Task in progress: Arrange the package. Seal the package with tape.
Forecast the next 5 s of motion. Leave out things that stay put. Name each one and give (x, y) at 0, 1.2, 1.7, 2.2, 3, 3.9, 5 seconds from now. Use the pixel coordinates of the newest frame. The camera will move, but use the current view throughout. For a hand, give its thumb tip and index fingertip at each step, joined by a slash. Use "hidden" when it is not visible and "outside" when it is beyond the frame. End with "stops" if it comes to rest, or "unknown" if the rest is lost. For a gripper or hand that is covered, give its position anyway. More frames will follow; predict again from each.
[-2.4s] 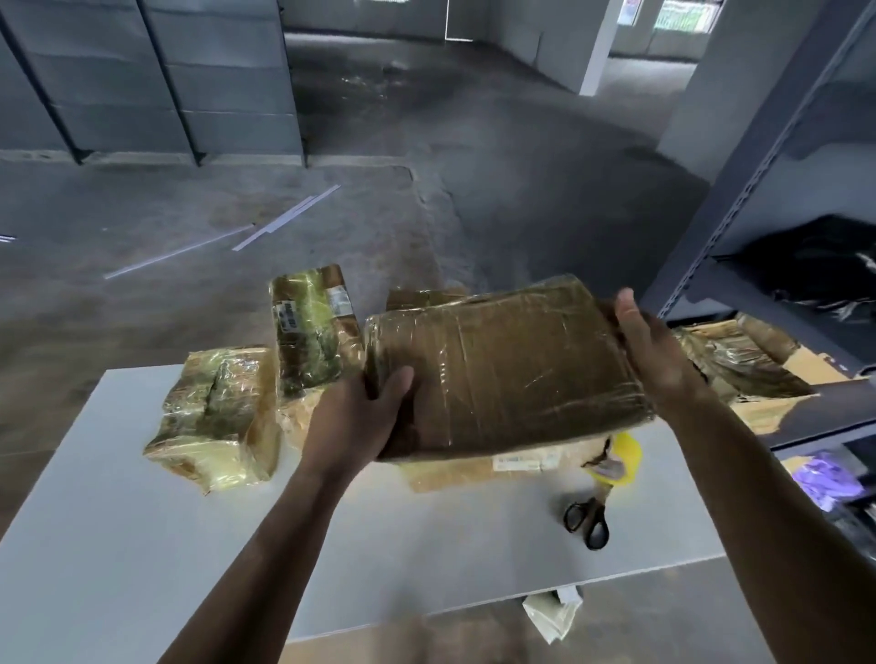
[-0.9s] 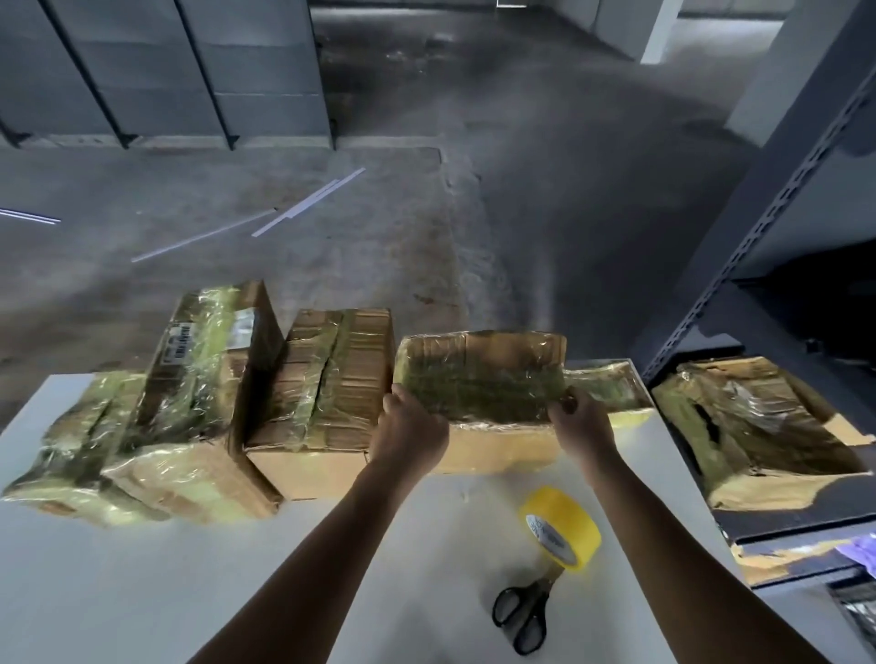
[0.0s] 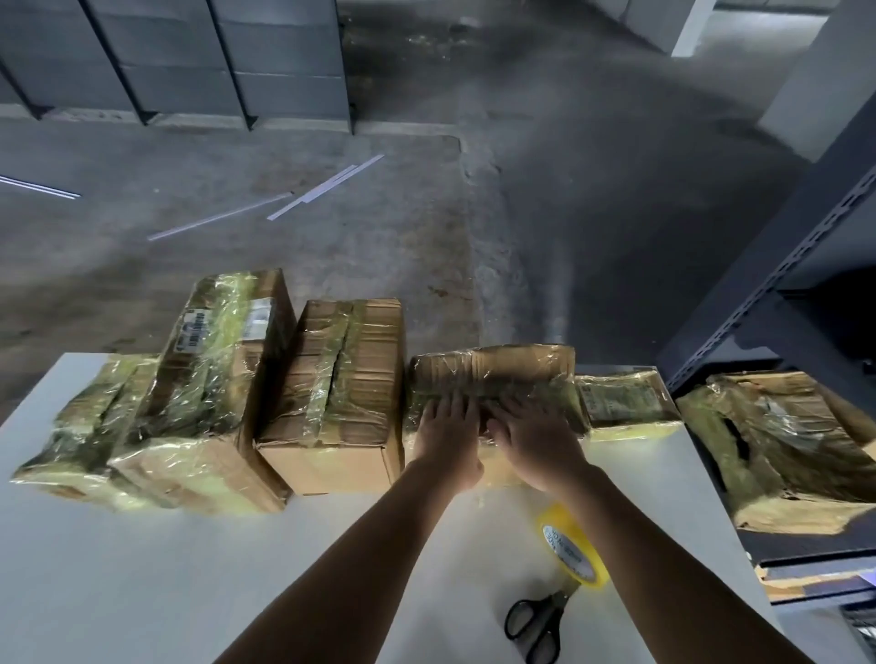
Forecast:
crumpled tape-covered cardboard box: (493, 397) (501, 416) stops
brown cardboard box with taped seam: (335, 394) (294, 405) (300, 474) (325, 633) (282, 614) (306, 598) (306, 598)
left hand: (477, 451)/(471, 385) (328, 441)/(320, 418) (316, 525)/(305, 488) (370, 641)/(371, 610) (334, 598)/(336, 563) (526, 562)/(528, 536) (569, 558)/(581, 510)
right hand: (490, 419)/(485, 396) (335, 410)/(397, 405) (334, 501)/(398, 457) (383, 570)/(423, 498) (365, 535)/(363, 483) (534, 524)/(521, 498) (573, 572)/(609, 522)

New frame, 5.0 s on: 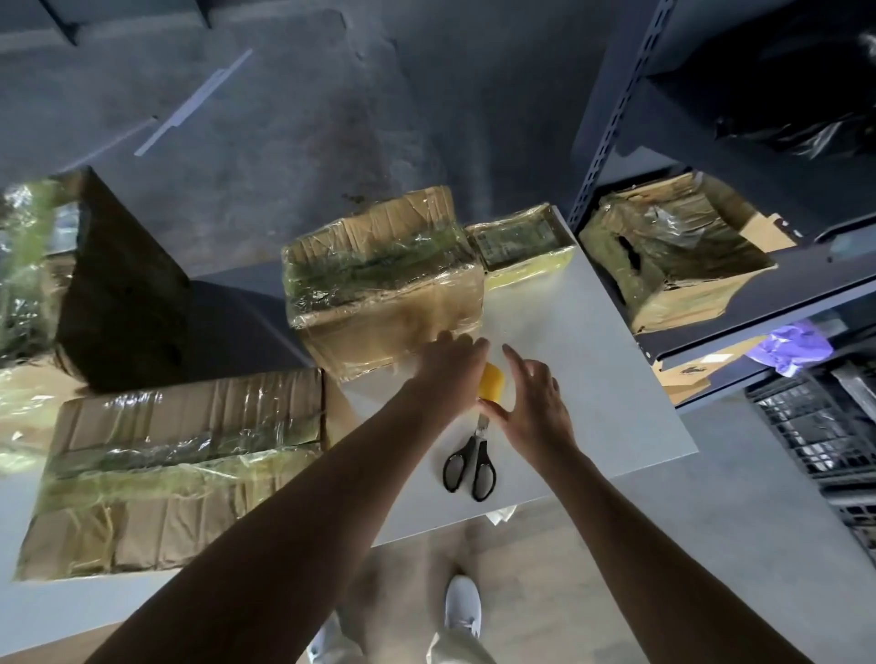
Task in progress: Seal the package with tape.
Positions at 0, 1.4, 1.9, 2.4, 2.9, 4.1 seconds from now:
yellow tape roll: (489, 383) (397, 335) (300, 331) (287, 338) (301, 339) (307, 347)
black-handled scissors: (474, 455) (465, 370) (385, 362) (362, 381) (364, 386) (427, 432)
left hand: (472, 389)/(478, 344) (373, 367)/(372, 291) (257, 353)/(231, 286) (239, 356)/(222, 293) (267, 359)/(240, 306) (269, 351)/(247, 319)
right hand: (478, 400)/(508, 350) (465, 405)/(464, 377) (385, 392)/(389, 362) (344, 413)/(364, 384) (372, 398)/(358, 408) (426, 454)/(456, 425)

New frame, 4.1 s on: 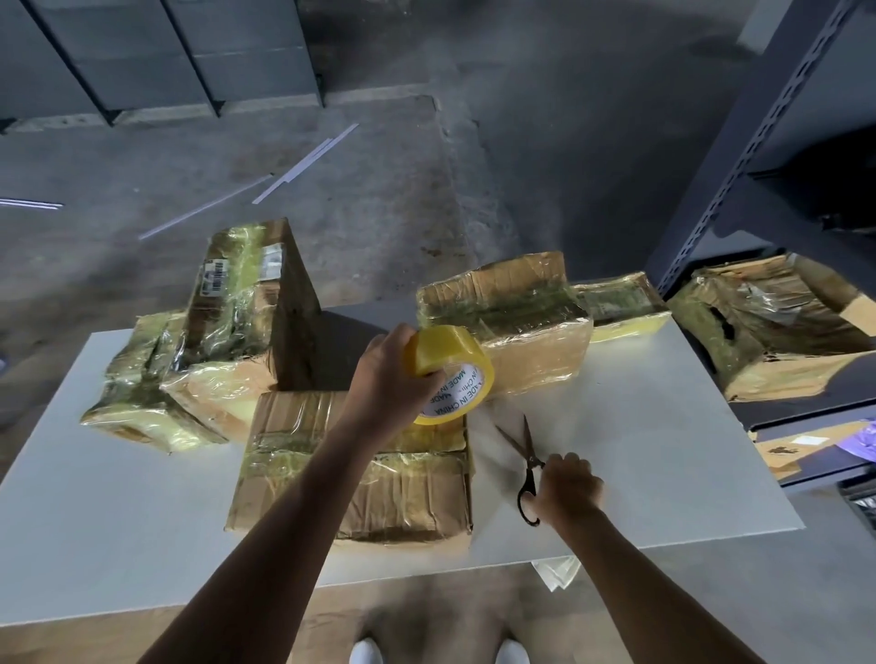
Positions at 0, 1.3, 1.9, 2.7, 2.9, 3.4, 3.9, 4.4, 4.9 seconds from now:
yellow tape roll: (448, 374) (404, 380) (384, 394) (337, 428) (320, 430) (323, 444) (323, 452) stops
black-handled scissors: (531, 465) (519, 483) stops
left hand: (440, 370)/(423, 344) (350, 330)/(362, 366) (332, 369)/(335, 369) (261, 405)/(253, 427) (231, 418)/(223, 439) (204, 427)/(193, 454) (217, 437)/(210, 460) (241, 445)/(236, 471) (258, 452)/(253, 493)
right hand: (525, 488)/(552, 465) (426, 380)/(437, 349) (374, 407)/(393, 347) (342, 444)/(317, 381) (319, 443)/(281, 393) (286, 442)/(265, 402) (288, 448)/(270, 412) (283, 455)/(272, 412) (283, 459)/(272, 418)

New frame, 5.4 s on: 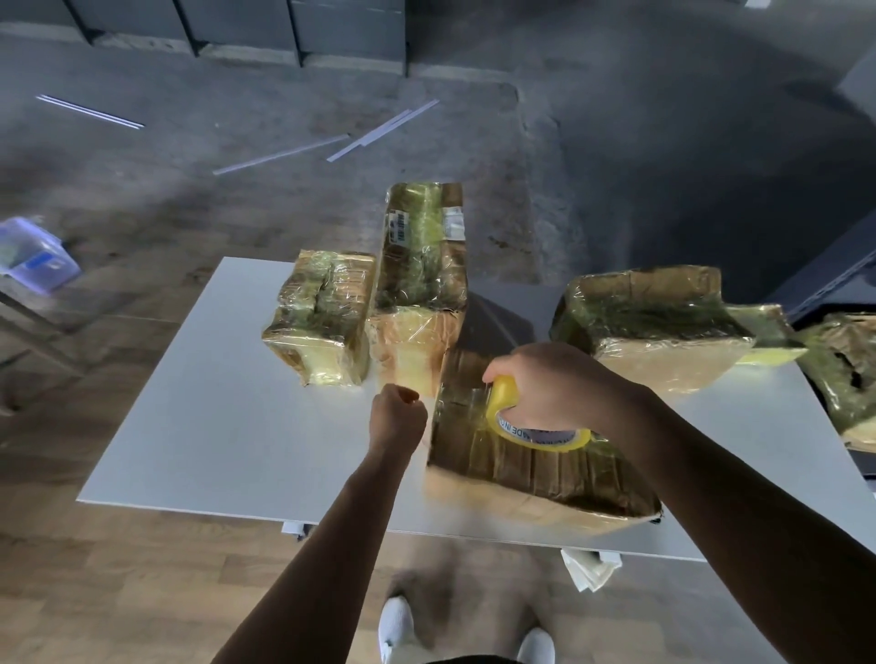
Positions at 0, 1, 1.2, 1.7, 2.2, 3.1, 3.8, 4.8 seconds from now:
brown cardboard box with taped seam: (537, 449) (541, 450) (542, 451) (539, 447) (535, 444) (530, 441) (530, 439) (591, 415)
yellow tape roll: (537, 413) (604, 416) (596, 419) (616, 414) (656, 430) (721, 469) (693, 472) (726, 369)
left hand: (413, 410)/(419, 405) (458, 385)/(437, 371) (478, 403)/(486, 406) (492, 401)/(483, 398) (544, 411)/(543, 412) (558, 413)/(560, 407) (639, 432)/(641, 419) (658, 454)/(628, 362)
right hand: (500, 407)/(476, 368) (593, 402)/(554, 364) (569, 407)/(535, 366) (622, 423)/(590, 372) (628, 414)/(584, 379) (695, 461)/(660, 430) (673, 463)/(643, 433) (724, 380)/(749, 320)

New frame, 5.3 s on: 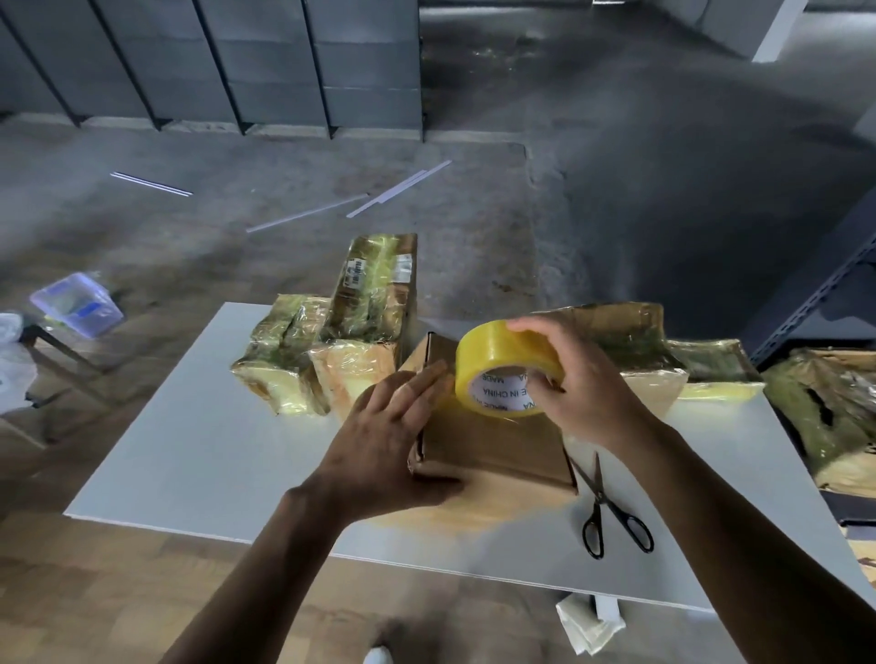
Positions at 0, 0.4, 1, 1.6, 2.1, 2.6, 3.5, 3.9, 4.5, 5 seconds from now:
brown cardboard box with taped seam: (472, 438) (444, 435) (447, 429) (419, 439) (389, 438) (380, 435) (508, 445) (484, 456) (464, 461) (457, 457)
yellow tape roll: (505, 371) (554, 399) (540, 399) (545, 431) (513, 448) (505, 454) (574, 388) (496, 395) (500, 427) (551, 451)
left hand: (460, 486)/(452, 372) (426, 477)/(418, 377) (455, 491)/(436, 370) (409, 508)/(402, 386) (387, 490)/(374, 382) (435, 496)/(421, 377) (500, 466)/(467, 375) (431, 503)/(434, 386) (392, 498)/(389, 399) (386, 496)/(380, 404)
right hand: (526, 371)/(506, 324) (560, 386)/(508, 353) (539, 392)/(511, 352) (550, 413)/(497, 378) (505, 440)/(467, 392) (494, 448)/(469, 392) (573, 376)/(527, 335) (508, 416)/(492, 356) (507, 434)/(468, 384) (540, 431)/(496, 405)

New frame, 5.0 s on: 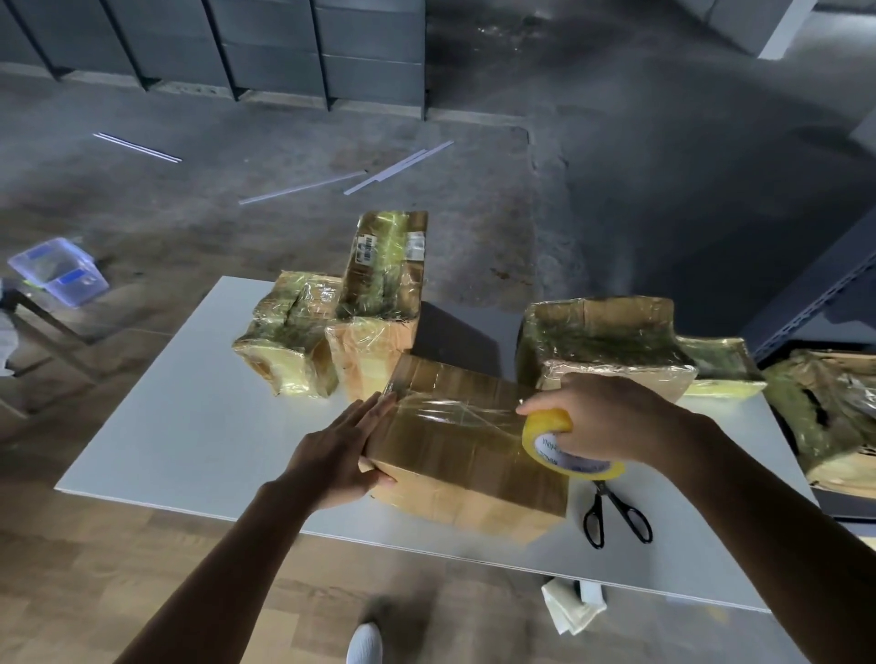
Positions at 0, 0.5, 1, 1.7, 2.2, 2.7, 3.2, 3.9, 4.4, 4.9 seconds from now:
brown cardboard box with taped seam: (468, 445) (470, 445) (464, 444) (470, 442) (470, 441) (484, 419) (456, 410) (475, 415) (463, 414) (445, 415)
yellow tape roll: (568, 444) (567, 447) (571, 439) (618, 486) (611, 476) (600, 387) (574, 368) (570, 387) (550, 384) (558, 380)
left hand: (396, 481)/(392, 389) (445, 476)/(440, 386) (457, 492)/(462, 393) (488, 464)/(482, 403) (523, 491)/(526, 414) (523, 470)/(481, 381) (460, 445)/(425, 365) (430, 447)/(395, 377) (438, 462)/(432, 354) (411, 471)/(414, 366)
right hand: (557, 422)/(512, 395) (549, 430)/(511, 406) (562, 442)/(546, 392) (592, 474)/(563, 430) (598, 487)/(591, 426) (615, 407)/(628, 345) (580, 368)/(545, 311) (558, 396)/(515, 348) (543, 387)/(520, 356) (556, 380)/(527, 340)

